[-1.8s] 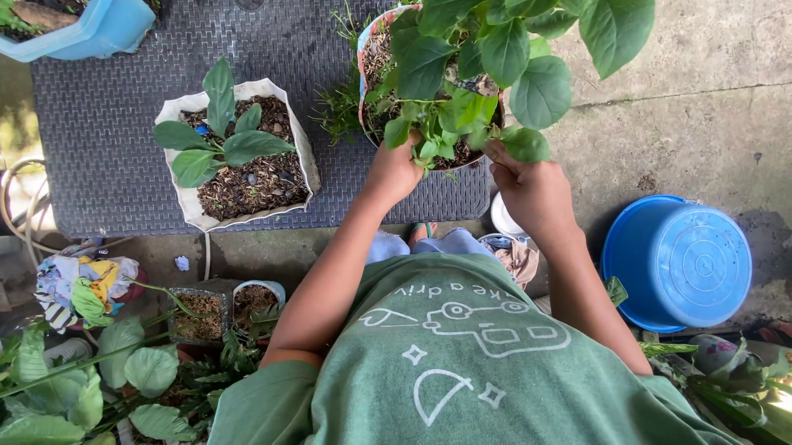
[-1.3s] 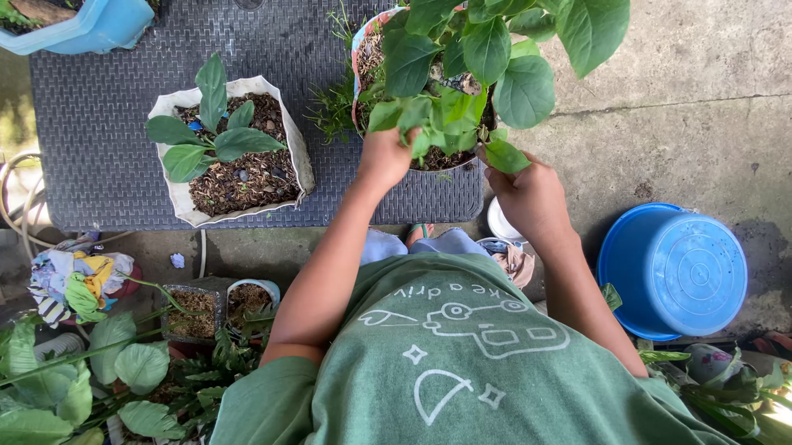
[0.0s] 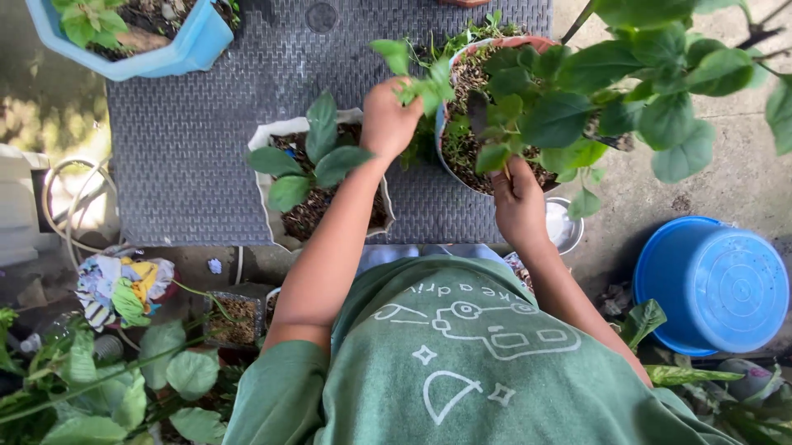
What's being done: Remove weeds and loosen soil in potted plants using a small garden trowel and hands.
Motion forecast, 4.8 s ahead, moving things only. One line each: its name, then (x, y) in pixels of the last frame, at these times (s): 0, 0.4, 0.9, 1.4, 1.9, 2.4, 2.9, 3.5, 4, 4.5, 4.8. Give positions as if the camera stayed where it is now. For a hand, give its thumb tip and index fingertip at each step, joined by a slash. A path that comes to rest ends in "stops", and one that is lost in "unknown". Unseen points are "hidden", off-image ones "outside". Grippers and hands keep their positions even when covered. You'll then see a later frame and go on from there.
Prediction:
white square pot with dark-leaved plant: (324, 180) (324, 180) (327, 183) (328, 182) (178, 155) (158, 148) stops
small wooden-handled trowel: (486, 136) (470, 122) (481, 138) stops
broad-leaved weed sprig: (418, 77) (405, 69) (164, 100) (254, 168) (86, 129) (58, 110) (351, 99) (380, 101) (370, 108) stops
clump of thin grassy weeds: (421, 142) (421, 142) (421, 142) (421, 142) (421, 142) (421, 142) (421, 142) (421, 107) (419, 107) (421, 121) (422, 120)
left hand: (426, 100)/(426, 92) (418, 89)/(414, 84) (255, 112)/(249, 126) (269, 187)/(269, 179) (123, 153)/(124, 153) (92, 137)/(88, 130) (351, 128)/(353, 126) (431, 134)/(435, 102) (425, 144)/(424, 134) (439, 145)/(438, 136) (438, 147)/(435, 146)
right hand: (494, 171)/(497, 157) (469, 168)/(469, 130) (370, 169)/(377, 144) (375, 162)/(369, 150) (222, 142)/(222, 130) (207, 136)/(208, 115) (384, 160)/(379, 155) (450, 159)/(448, 146) (435, 165)/(439, 149) (435, 132)/(439, 114) (440, 127)/(444, 106)

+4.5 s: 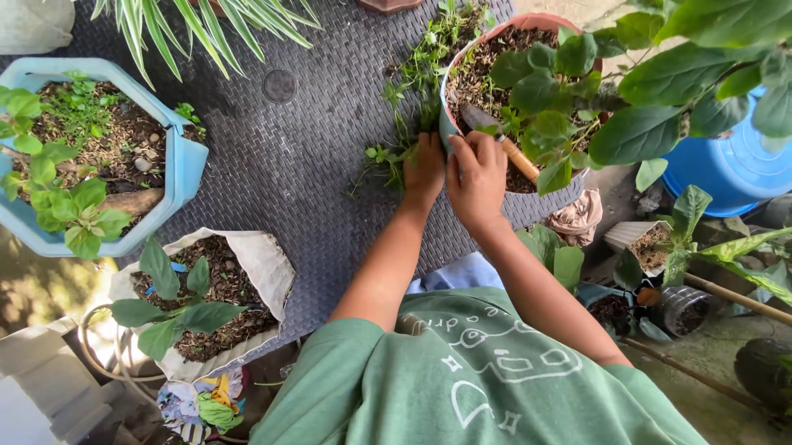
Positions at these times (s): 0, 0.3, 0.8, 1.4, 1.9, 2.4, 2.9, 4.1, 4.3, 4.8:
small wooden-handled trowel: (501, 141) (501, 141) (501, 141) (501, 141) (501, 141) (501, 141) (511, 118) (544, 147) (545, 148) (548, 152)
clump of thin grassy weeds: (415, 133) (414, 132) (380, 161) (412, 132) (347, 144) (318, 156) (326, 163) stops
left hand: (443, 149)/(437, 140) (442, 151)/(437, 150) (434, 160)/(420, 142) (434, 140)/(434, 135) (374, 155)/(358, 142) (359, 165)/(330, 138) (488, 143)/(477, 123) (474, 140)/(472, 136) (472, 146)/(483, 129) (479, 127)/(477, 126)
right hand: (454, 156)/(453, 138) (455, 147)/(451, 126) (459, 149)/(452, 130) (458, 154)/(450, 138) (455, 161)/(445, 146) (473, 185)/(464, 173) (529, 160)/(532, 145) (541, 168)/(538, 163) (543, 169)/(536, 158) (549, 171)/(541, 161)

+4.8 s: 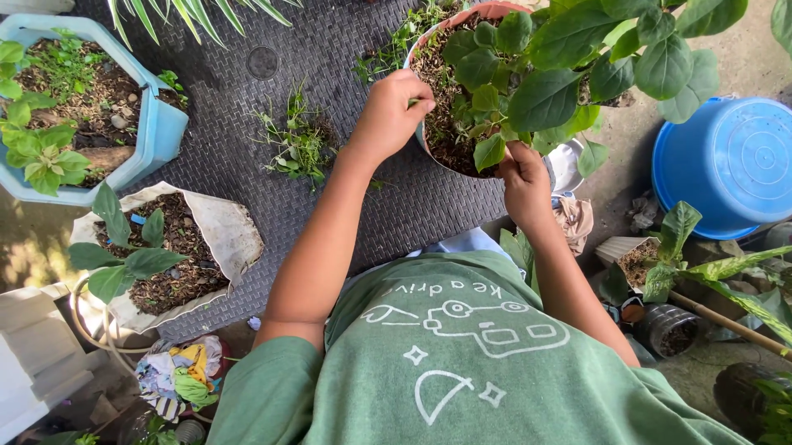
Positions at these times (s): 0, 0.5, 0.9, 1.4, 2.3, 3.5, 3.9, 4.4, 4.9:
small wooden-handled trowel: (507, 143) (508, 145) (479, 145) (509, 143) (509, 152) (460, 127) (461, 123) (518, 139) (529, 164)
small green weed seedling: hidden hidden hidden hidden (437, 91) (401, 114) (405, 117) (384, 125) (356, 153)
left hand: (434, 110)/(433, 109) (430, 129)/(436, 133) (413, 121)/(408, 114) (403, 138)/(389, 115) (445, 98)/(442, 95) (414, 117)/(416, 117) (417, 121)/(419, 121) (389, 132)/(391, 129) (460, 143)/(463, 120)
right hand: (504, 160)/(497, 150) (512, 164)/(506, 146) (484, 175)/(490, 152) (489, 169)/(501, 139) (507, 159)/(506, 151) (468, 155)/(470, 137) (466, 155)/(467, 133) (508, 144)/(507, 137) (537, 174)/(537, 163)

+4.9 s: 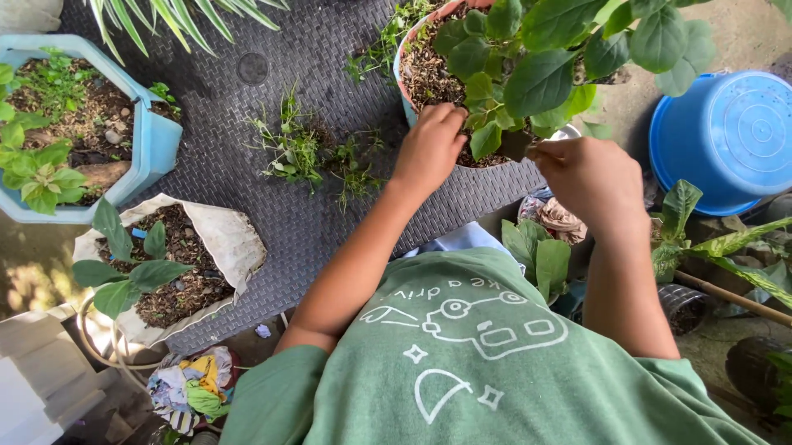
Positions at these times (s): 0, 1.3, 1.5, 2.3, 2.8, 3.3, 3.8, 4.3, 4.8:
small wooden-handled trowel: (527, 150) (499, 135) (499, 135) (499, 135) (499, 135) (499, 135) (476, 134) (467, 135) (490, 131)
left hand: (457, 134)/(457, 110) (503, 119)/(491, 105) (511, 102)/(490, 86) (502, 123)/(501, 115) (506, 124)/(507, 108) (474, 145)/(479, 137) (438, 134)/(441, 127) (422, 123)/(425, 119) (425, 98)/(420, 110)
right hand: (536, 159)/(535, 148) (545, 100)/(534, 93) (546, 91)/(538, 75) (552, 104)/(540, 99) (523, 115)/(515, 98) (514, 102)/(507, 89) (514, 104)/(505, 95) (493, 131)/(493, 118) (437, 97)/(436, 89)

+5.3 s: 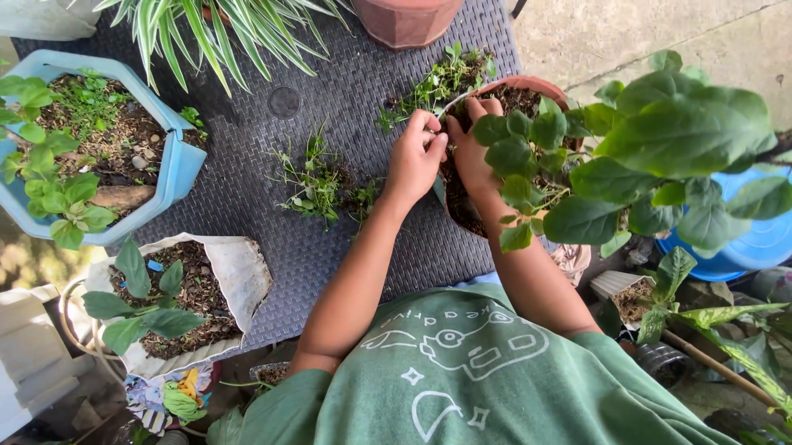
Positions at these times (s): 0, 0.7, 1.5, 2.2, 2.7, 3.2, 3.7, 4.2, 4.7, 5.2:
small wooden-handled trowel: (513, 207) (513, 207) (513, 207) (513, 207) (513, 207) (493, 205) (566, 222) (539, 236) (552, 239) (543, 225)
left hand: (446, 135)/(437, 134) (444, 118)/(447, 118) (433, 164)/(431, 166) (398, 197)/(396, 196) (344, 212)/(340, 208) (474, 193)/(469, 187) (480, 172)/(476, 169) (487, 214)/(498, 198) (481, 203)/(481, 193) (465, 201)/(467, 186)
right hand: (453, 120)/(468, 101) (471, 157)/(476, 152) (472, 172)/(467, 163) (453, 181)/(454, 175) (358, 217)/(354, 209) (514, 223)/(513, 217) (565, 238)/(563, 222) (547, 245)/(551, 239) (560, 249)/(561, 238) (551, 234)/(552, 216)

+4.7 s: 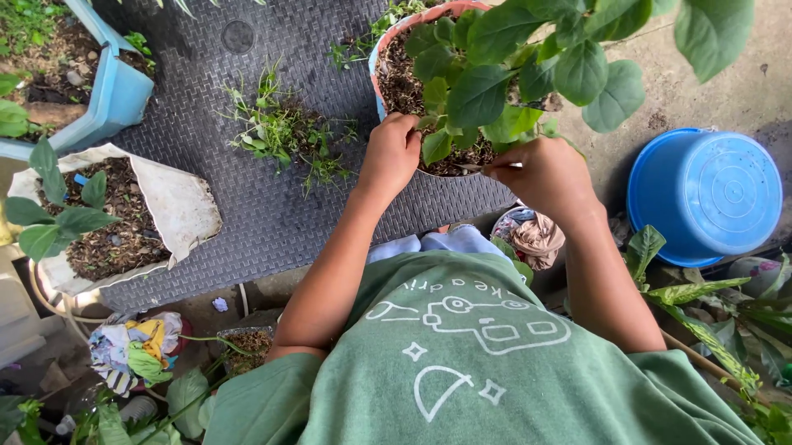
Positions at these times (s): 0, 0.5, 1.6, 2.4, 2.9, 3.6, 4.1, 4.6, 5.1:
small wooden-handled trowel: (486, 168) (469, 144) (472, 147) (462, 168) (427, 117) (421, 95) (432, 131) (410, 112) (431, 142)
left hand: (418, 133)/(420, 123) (400, 127)/(402, 111) (399, 123)/(401, 124) (341, 118)/(342, 114) (394, 95)/(382, 63) (396, 83)/(396, 82) (311, 118)/(312, 118) (390, 92)/(390, 57) (390, 107)/(392, 75)
right hand: (490, 174)/(493, 166) (472, 149)/(474, 130) (470, 140)/(478, 125) (466, 171)/(466, 163) (449, 143)/(453, 135) (433, 133)/(438, 119) (444, 151)/(451, 153) (418, 123)/(422, 128) (445, 150)/(451, 140)

